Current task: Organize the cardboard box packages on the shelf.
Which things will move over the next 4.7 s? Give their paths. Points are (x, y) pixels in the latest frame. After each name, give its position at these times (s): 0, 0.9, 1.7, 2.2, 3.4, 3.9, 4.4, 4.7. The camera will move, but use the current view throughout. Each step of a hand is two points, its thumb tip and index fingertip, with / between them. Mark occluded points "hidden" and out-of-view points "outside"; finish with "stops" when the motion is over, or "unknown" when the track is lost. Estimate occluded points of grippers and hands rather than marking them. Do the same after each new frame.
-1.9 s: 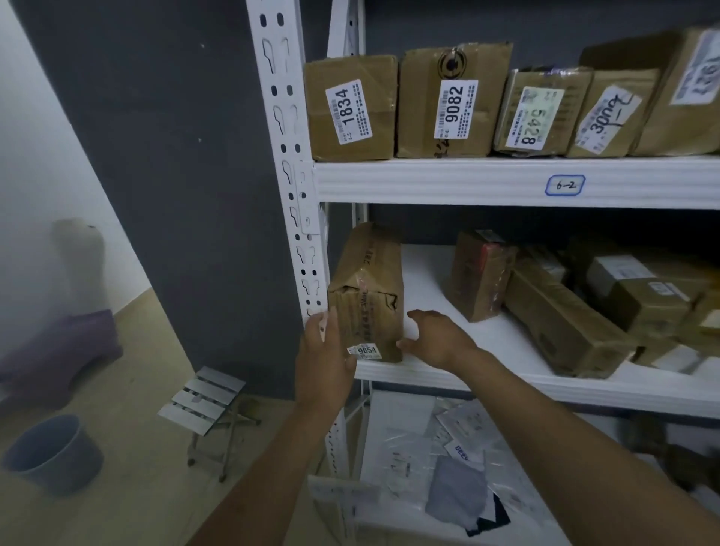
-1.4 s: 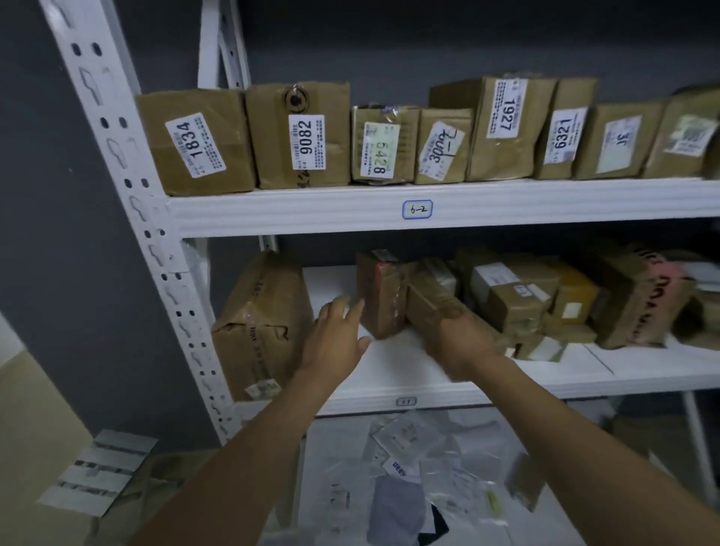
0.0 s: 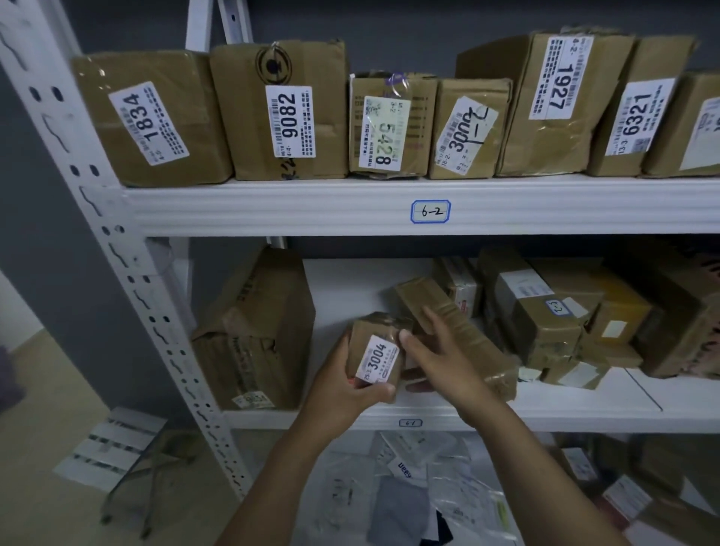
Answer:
small brown box labeled 3004: (376, 351) (318, 361) (326, 356) stops
long cardboard box labeled 3007: (459, 332) (459, 332) (446, 336) (449, 355) (429, 337) (431, 345) (428, 360) (407, 357)
left hand: (391, 391)/(370, 328) (271, 373)/(254, 322) (312, 362)/(301, 318) (433, 368)/(411, 334) (440, 369)/(386, 303) (428, 385)/(405, 345) (417, 415)/(410, 365) (361, 383)/(351, 332)
right hand: (401, 331)/(419, 302) (324, 387)/(329, 336) (401, 355)/(414, 330) (477, 366)/(482, 340) (477, 333)/(462, 308) (442, 351)/(443, 315) (429, 403)/(441, 358) (400, 403)/(408, 353)

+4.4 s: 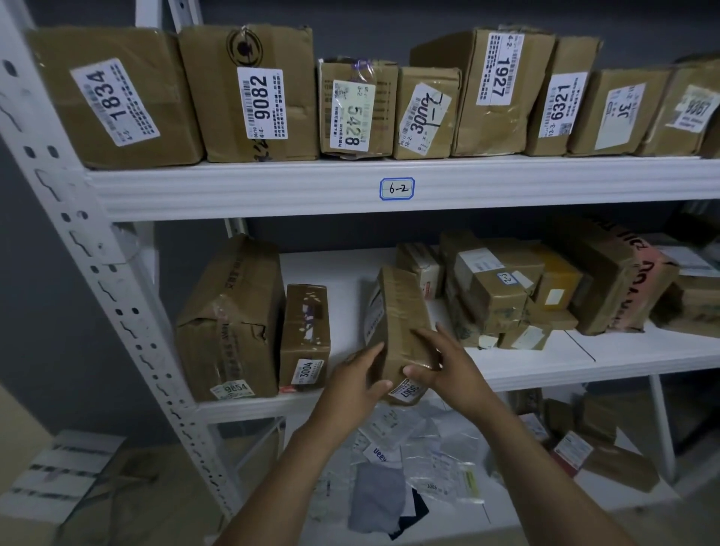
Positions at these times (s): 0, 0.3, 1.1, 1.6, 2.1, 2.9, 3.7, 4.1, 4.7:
small brown box labeled 3004: (305, 335) (305, 335) (305, 335) (305, 335) (305, 335) (293, 306) (303, 330) stops
long cardboard box labeled 3007: (399, 332) (380, 331) (383, 311) (409, 304) (392, 322) (343, 317) (352, 317) stops
left hand: (393, 382)/(384, 339) (339, 360)/(326, 313) (400, 350)/(383, 306) (397, 320)/(381, 321) (359, 348)/(356, 322) (313, 359)/(318, 313) (466, 322)/(453, 275) (539, 307)/(494, 275) (493, 299)/(471, 287)
right hand: (403, 370)/(411, 330) (377, 373)/(381, 327) (409, 322)/(392, 312) (429, 312)/(430, 301) (388, 346)/(405, 305) (346, 364)/(350, 306) (495, 304)/(486, 284) (540, 318)/(512, 285) (522, 305)/(503, 287)

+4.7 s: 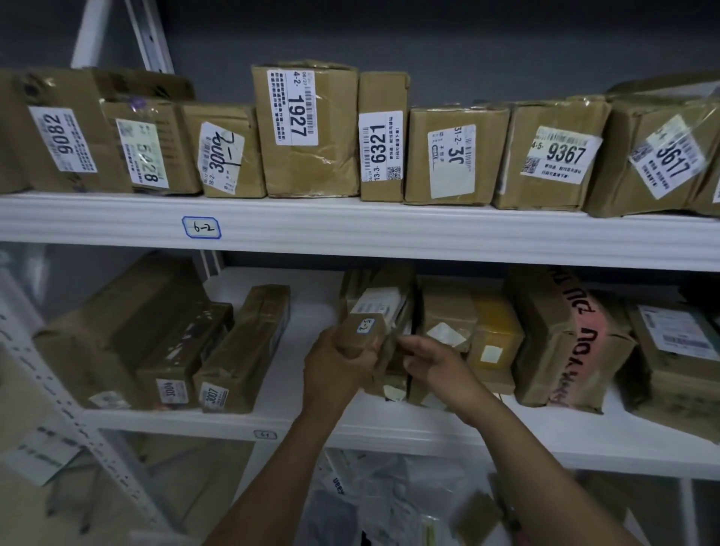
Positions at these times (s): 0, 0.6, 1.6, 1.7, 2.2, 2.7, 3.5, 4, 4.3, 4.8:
long box with red sticker: (375, 315) (353, 383) (304, 376) (308, 369) (293, 355) (279, 346) (287, 340) stops
small white-taped box labeled 1205: (352, 290) (352, 290) (352, 290) (352, 290) (352, 290) (352, 290) (359, 292) (354, 296) (343, 314) (327, 368)
left hand: (374, 350)/(355, 334) (322, 409)/(297, 349) (310, 431)/(299, 377) (301, 430)/(302, 387) (222, 425)/(221, 364) (253, 412)/(253, 353) (369, 312)/(350, 286) (366, 312)/(340, 299) (353, 356)/(304, 311) (322, 387)/(308, 343)
right hand: (407, 362)/(389, 339) (344, 417)/(349, 368) (294, 393)/(298, 343) (302, 410)/(298, 360) (286, 400)/(286, 352) (262, 396)/(267, 352) (379, 372)/(376, 349) (380, 366)/(379, 344) (360, 314)/(378, 298) (329, 409)/(355, 333)

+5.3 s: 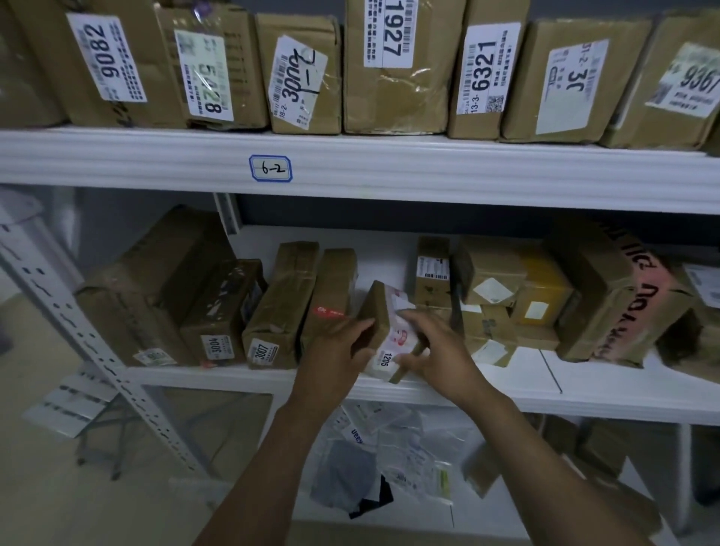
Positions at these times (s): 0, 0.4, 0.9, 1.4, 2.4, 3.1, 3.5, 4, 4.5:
small white-taped box labeled 1205: (389, 331) (364, 322) (370, 319) (385, 320) (389, 312) stops
long box with green leaf print: (433, 277) (433, 277) (429, 267) (434, 277) (610, 388) (526, 421) (453, 408) (446, 441) (455, 392)
left hand: (373, 348)/(371, 319) (361, 362)/(345, 316) (379, 340)/(358, 308) (402, 316)/(375, 300) (539, 336)/(455, 283) (393, 363)/(355, 342) (447, 399)/(356, 352) (402, 422)/(307, 346) (407, 437)/(363, 385)
right hand: (397, 358)/(397, 315) (368, 348)/(369, 313) (407, 301)/(421, 291) (457, 295)/(460, 282) (570, 414)/(544, 361) (548, 399)/(537, 361) (506, 477)/(506, 394) (542, 448)/(525, 383) (472, 343)/(455, 341)

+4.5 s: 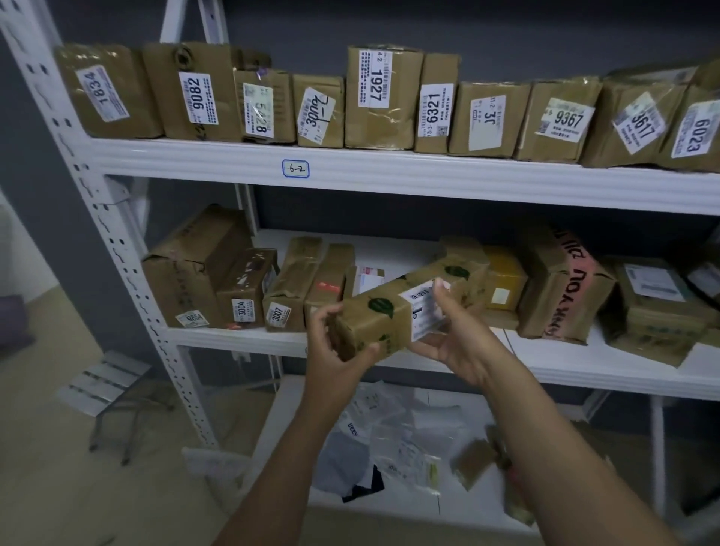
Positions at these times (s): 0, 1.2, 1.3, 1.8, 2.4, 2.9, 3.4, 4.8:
small white-taped box labeled 1205: (368, 280) (368, 296) (361, 302) stops
long box with green leaf print: (407, 305) (413, 274) (410, 275) (395, 280) (401, 280) (456, 269) stops
short box with slanted white sticker: (462, 249) (462, 249) (462, 249) (462, 249) (462, 249) (465, 253) (474, 254) (475, 294)
left hand: (380, 348)/(351, 307) (362, 317)/(356, 281) (347, 322)/(339, 279) (306, 340)/(288, 287) (400, 297)/(396, 268) (495, 268)/(459, 244) (475, 268)/(450, 248) (479, 313)/(451, 272)
right hand: (426, 287)/(420, 296) (392, 321)/(392, 291) (391, 325)/(390, 293) (388, 334)/(387, 303) (433, 312)/(431, 294) (504, 310)/(492, 293) (497, 278)/(491, 263) (511, 278)/(513, 256)

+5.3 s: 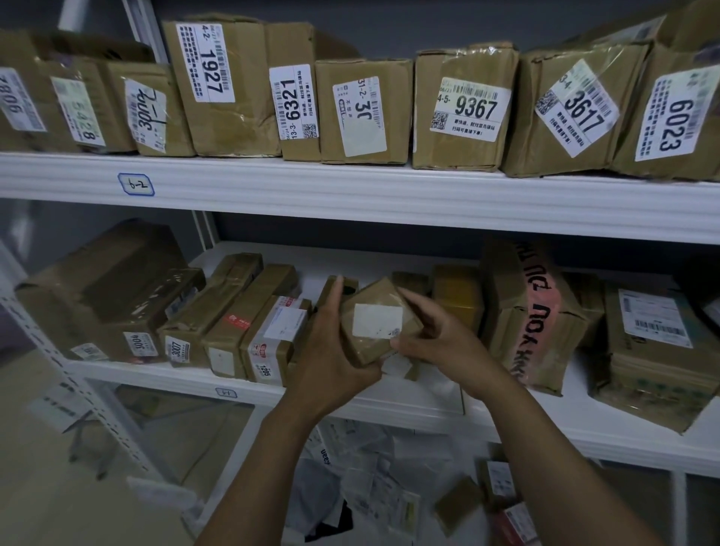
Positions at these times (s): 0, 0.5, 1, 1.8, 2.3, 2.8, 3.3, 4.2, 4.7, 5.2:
short box with slanted white sticker: (378, 321) (328, 307) (366, 320) (366, 342) (364, 350) (363, 330) (358, 350) stops
narrow box with two white labels: (411, 284) (397, 311) (411, 312) (427, 332) (410, 338) (407, 333) (423, 326) stops
small yellow-taped box: (457, 295) (457, 295) (457, 295) (457, 295) (457, 295) (457, 295) (473, 303) (502, 305) (484, 310) (458, 317)
box with pink THANK YOU tape: (532, 315) (532, 315) (532, 315) (532, 315) (532, 315) (532, 315) (532, 308) (566, 310) (589, 303) (593, 309)
flat small cardboard box: (473, 358) (473, 358) (473, 358) (473, 358) (473, 358) (473, 358) (473, 358) (473, 358) (473, 358) (458, 327)
left hand: (388, 360)/(341, 275) (348, 334)/(287, 287) (377, 346)/(329, 286) (383, 392)/(345, 360) (364, 387)/(355, 347) (409, 382)/(396, 345) (494, 330)/(477, 284) (553, 337)/(513, 293) (503, 311)/(468, 292) (485, 327)/(448, 300)
right hand: (390, 339)/(393, 290) (371, 341)/(389, 317) (396, 353)/(415, 330) (447, 347)/(435, 335) (410, 387)/(412, 341) (426, 374)/(430, 336) (532, 315)/(570, 270) (577, 313)/(597, 270) (590, 304)/(578, 300) (495, 355)/(486, 334)

